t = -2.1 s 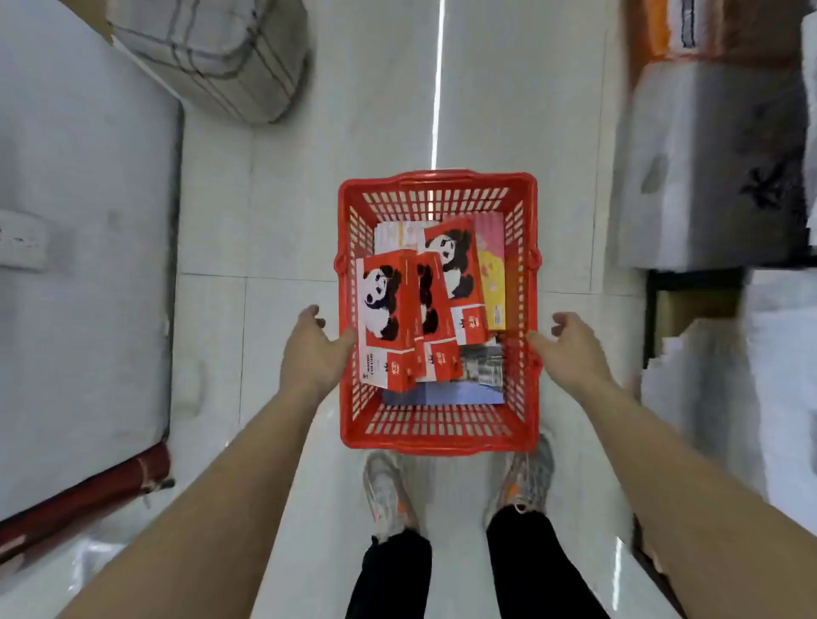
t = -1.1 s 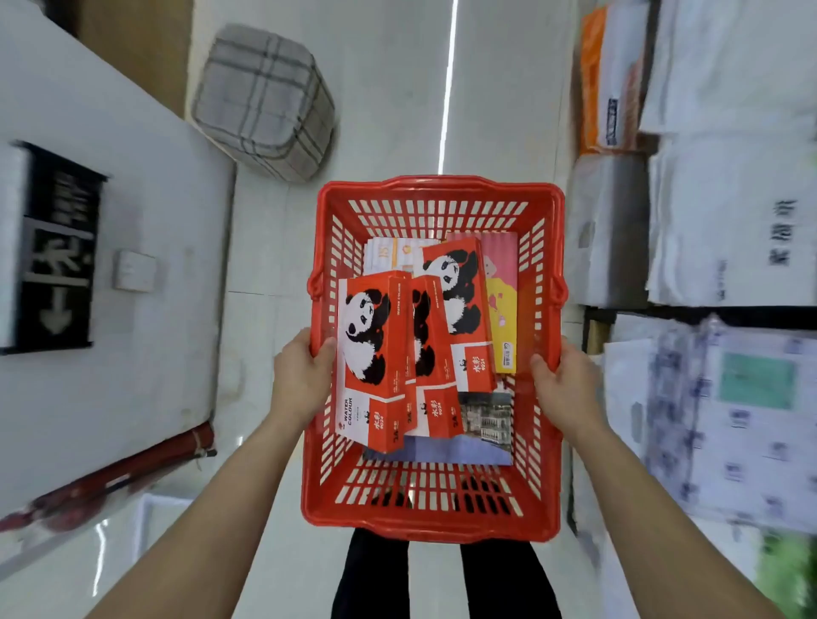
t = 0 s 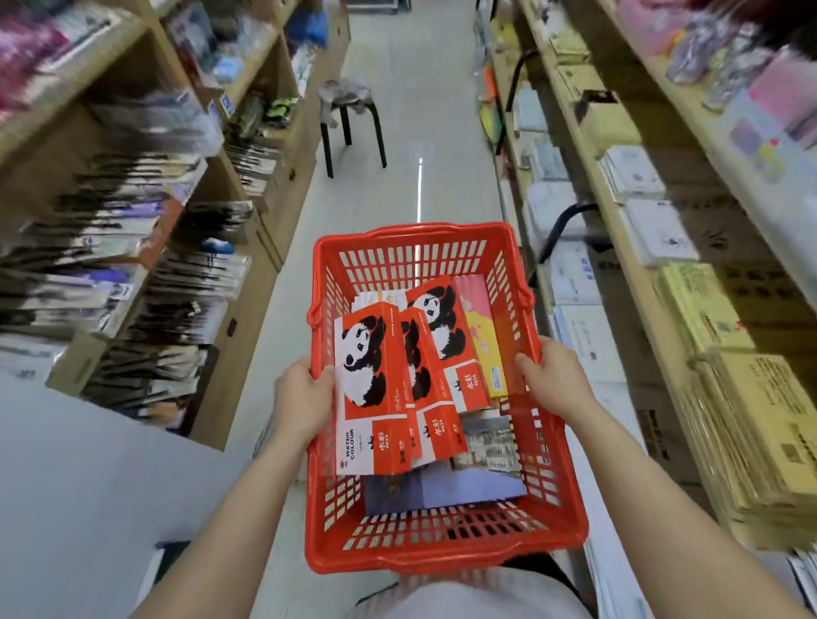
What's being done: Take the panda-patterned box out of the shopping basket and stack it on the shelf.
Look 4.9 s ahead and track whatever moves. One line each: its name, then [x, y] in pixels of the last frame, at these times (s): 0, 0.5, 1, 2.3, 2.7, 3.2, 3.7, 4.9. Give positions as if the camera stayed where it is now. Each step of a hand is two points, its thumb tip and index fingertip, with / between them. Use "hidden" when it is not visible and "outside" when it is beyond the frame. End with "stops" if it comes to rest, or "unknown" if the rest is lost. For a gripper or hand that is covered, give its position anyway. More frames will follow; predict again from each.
red plastic shopping basket: [434, 398] [410, 221] [387, 118] [349, 21] [343, 38] [341, 59] stops
red panda watercolour box stack: [371, 389] [371, 389] [371, 389] [371, 389] [371, 389] [371, 389] [371, 389] [329, 53]
red panda watercolour box: [428, 387] [428, 387] [428, 387] [428, 387] [428, 387] [428, 387] [428, 387] [341, 46]
left hand: [331, 360]/[335, 372] [337, 188]/[342, 198] [331, 89]/[334, 96] [314, 6]/[316, 6] [313, 22]/[313, 25] [310, 43]/[311, 45] [323, 45]/[317, 47] [333, 51]/[320, 58]
right hand: [521, 354]/[515, 352] [468, 186]/[463, 190] [431, 86]/[429, 91] outside/[375, 3] [366, 21]/[366, 23] [362, 43]/[362, 44] [330, 34]/[338, 42] [333, 43]/[342, 48]

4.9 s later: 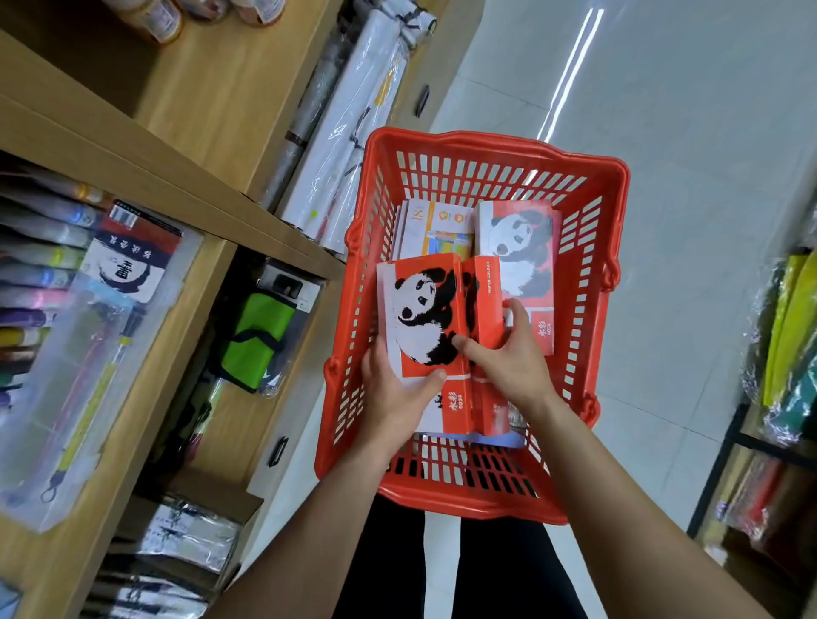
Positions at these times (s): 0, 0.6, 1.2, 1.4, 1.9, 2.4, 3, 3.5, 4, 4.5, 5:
red panda watercolour box stack: [426, 342] [429, 339] [409, 338] [409, 329] [352, 322] [359, 325] [343, 338] outside hidden hidden hidden
red panda watercolour box: [483, 342] [490, 351] [514, 289] [509, 272] [454, 284] [434, 293] [458, 316] [579, 551] hidden hidden hidden
red panda watercolour box: [518, 274] [518, 274] [522, 266] [523, 264] [525, 259] [481, 283] [514, 308] outside hidden hidden hidden
left hand: [439, 369]/[390, 331] [439, 360]/[385, 352] [410, 373]/[358, 317] [410, 367]/[359, 308] [351, 367]/[311, 306] [362, 369]/[317, 307] [341, 378]/[315, 321] outside/[202, 527] unknown
right hand: [454, 336]/[488, 305] [484, 338]/[486, 328] [554, 273]/[551, 252] [541, 259]/[543, 253] [447, 290]/[534, 255] [434, 308]/[486, 286] [467, 329]/[504, 293] [637, 573]/[658, 403] unknown

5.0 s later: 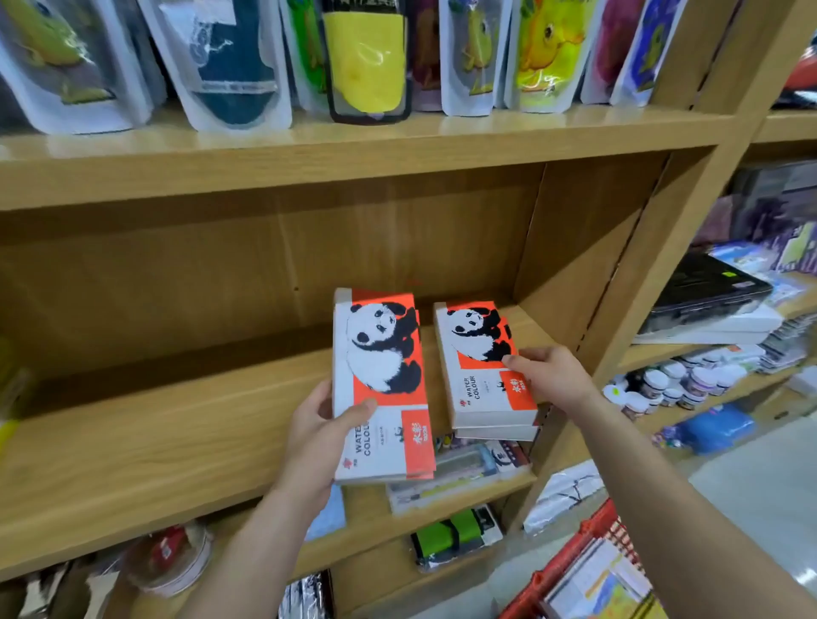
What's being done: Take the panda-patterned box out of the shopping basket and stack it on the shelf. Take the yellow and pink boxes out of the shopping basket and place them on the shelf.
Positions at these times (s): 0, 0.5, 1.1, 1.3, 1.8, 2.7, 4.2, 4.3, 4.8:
red panda watercolour box stack: [382, 387] [465, 326] [487, 313] [495, 295] [513, 277] stops
red panda watercolour box: [484, 365] [493, 410] [500, 384] [504, 365] [517, 337] [510, 320] stops
red panda watercolour box: [495, 431] [488, 431] [496, 402] [500, 382] [519, 358] [507, 340] stops
left hand: [375, 406]/[362, 380] [476, 324]/[473, 325] [503, 321]/[487, 312] [506, 313]/[493, 300] [545, 338]/[499, 297] [548, 452]/[548, 438] outside/[585, 610] outside/[587, 611] outside/[592, 615]
right hand: [503, 354]/[511, 358] [567, 362]/[538, 349] [547, 329]/[536, 323] [556, 317]/[555, 316] [531, 364]/[563, 328] [617, 393]/[629, 378] outside outside outside

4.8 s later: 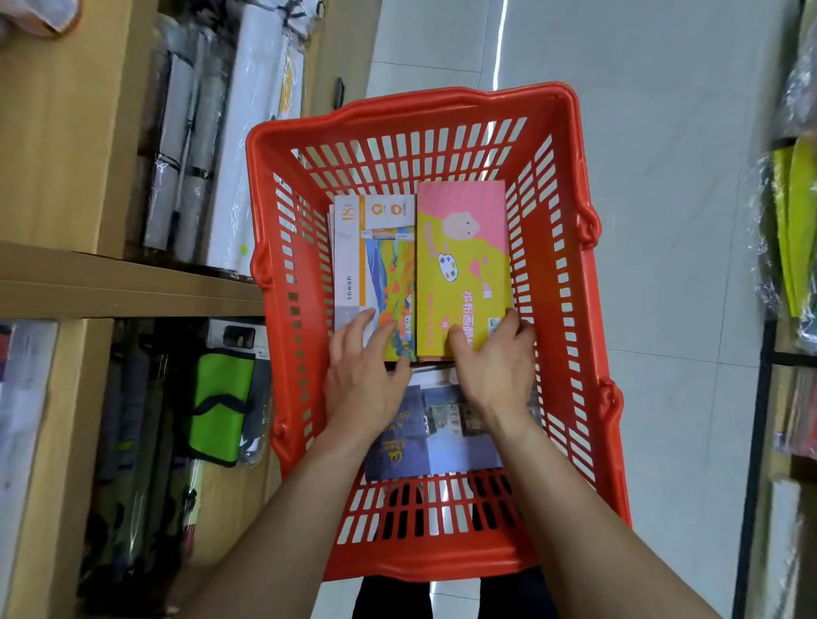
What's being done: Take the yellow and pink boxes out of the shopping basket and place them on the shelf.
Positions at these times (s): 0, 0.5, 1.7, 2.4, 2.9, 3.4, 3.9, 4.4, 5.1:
yellow and pink paint boxes: [463, 268] [456, 262] [263, 374] [219, 407] [211, 433] outside hidden hidden hidden
white and orange landscape boxes: [374, 276] [374, 276] [374, 276] [379, 279] [377, 292] [405, 377] hidden hidden hidden
left hand: [404, 356]/[391, 320] [407, 362]/[393, 318] [244, 398]/[195, 352] [213, 422]/[156, 381] [206, 444]/[153, 411] unknown
right hand: [452, 324]/[513, 313] [446, 318]/[512, 297] [409, 318]/[427, 307] [354, 308]/[399, 305] [368, 326]/[401, 311] [415, 503]/[429, 417] unknown

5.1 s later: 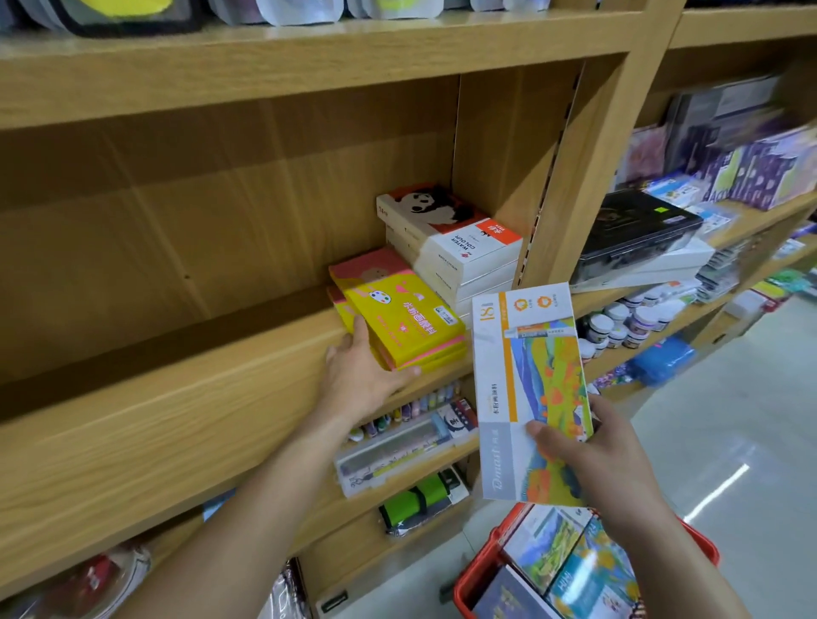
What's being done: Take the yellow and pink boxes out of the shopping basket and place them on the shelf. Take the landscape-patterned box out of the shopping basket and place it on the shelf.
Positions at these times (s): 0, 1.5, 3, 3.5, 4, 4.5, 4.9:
white and orange landscape boxes: [531, 396] [301, 336] hidden hidden hidden hidden hidden
white and green landscape boxes: [546, 542] [546, 542] [546, 542] [578, 474] [576, 475] [575, 479] [584, 493]
left hand: [422, 364]/[356, 312] [313, 401]/[268, 341] [530, 513]/[529, 481] stops
right hand: [528, 421]/[545, 402] [370, 404]/[372, 378] [566, 558]/[583, 549] [567, 513]/[585, 516] [555, 510]/[578, 514] [552, 507]/[578, 507] [556, 523]/[571, 512]

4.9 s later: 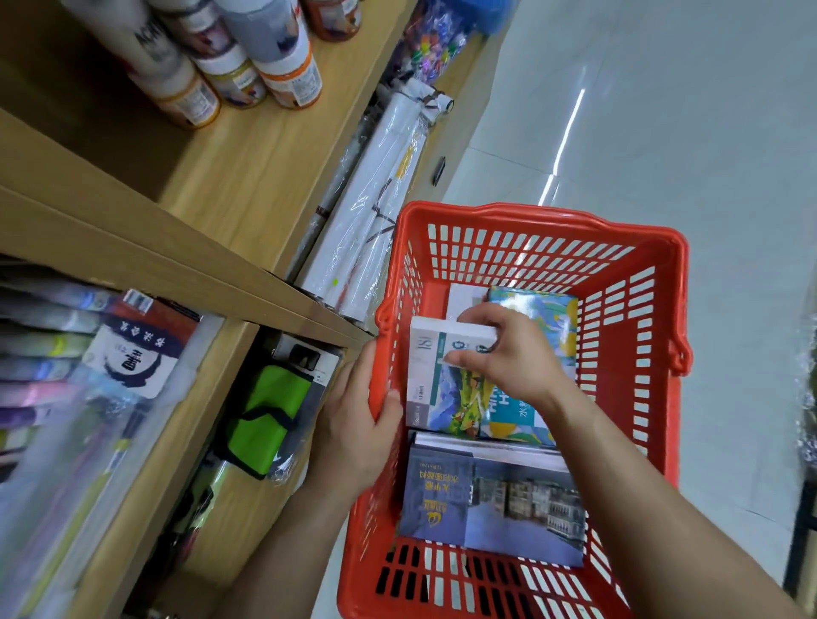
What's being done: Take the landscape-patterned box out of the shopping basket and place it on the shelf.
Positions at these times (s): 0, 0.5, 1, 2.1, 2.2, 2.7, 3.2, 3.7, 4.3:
white and green landscape boxes: [451, 376] [592, 403] [399, 546] [335, 549] [335, 550] [342, 537] outside hidden hidden
purple box with building picture: [493, 504] [493, 504] [493, 504] [486, 507] [486, 506] [490, 509] [550, 488] hidden hidden
left hand: [395, 389]/[378, 338] [483, 406]/[448, 359] [370, 497]/[322, 452] [316, 538]/[267, 527] [315, 538]/[267, 527] [322, 535]/[274, 521] [286, 589]/[219, 568] unknown
right hand: [446, 360]/[459, 326] [548, 318]/[566, 273] [488, 457]/[498, 450] [482, 527]/[477, 446] [483, 527]/[477, 446] [491, 533]/[484, 467] [535, 503]/[545, 447] unknown

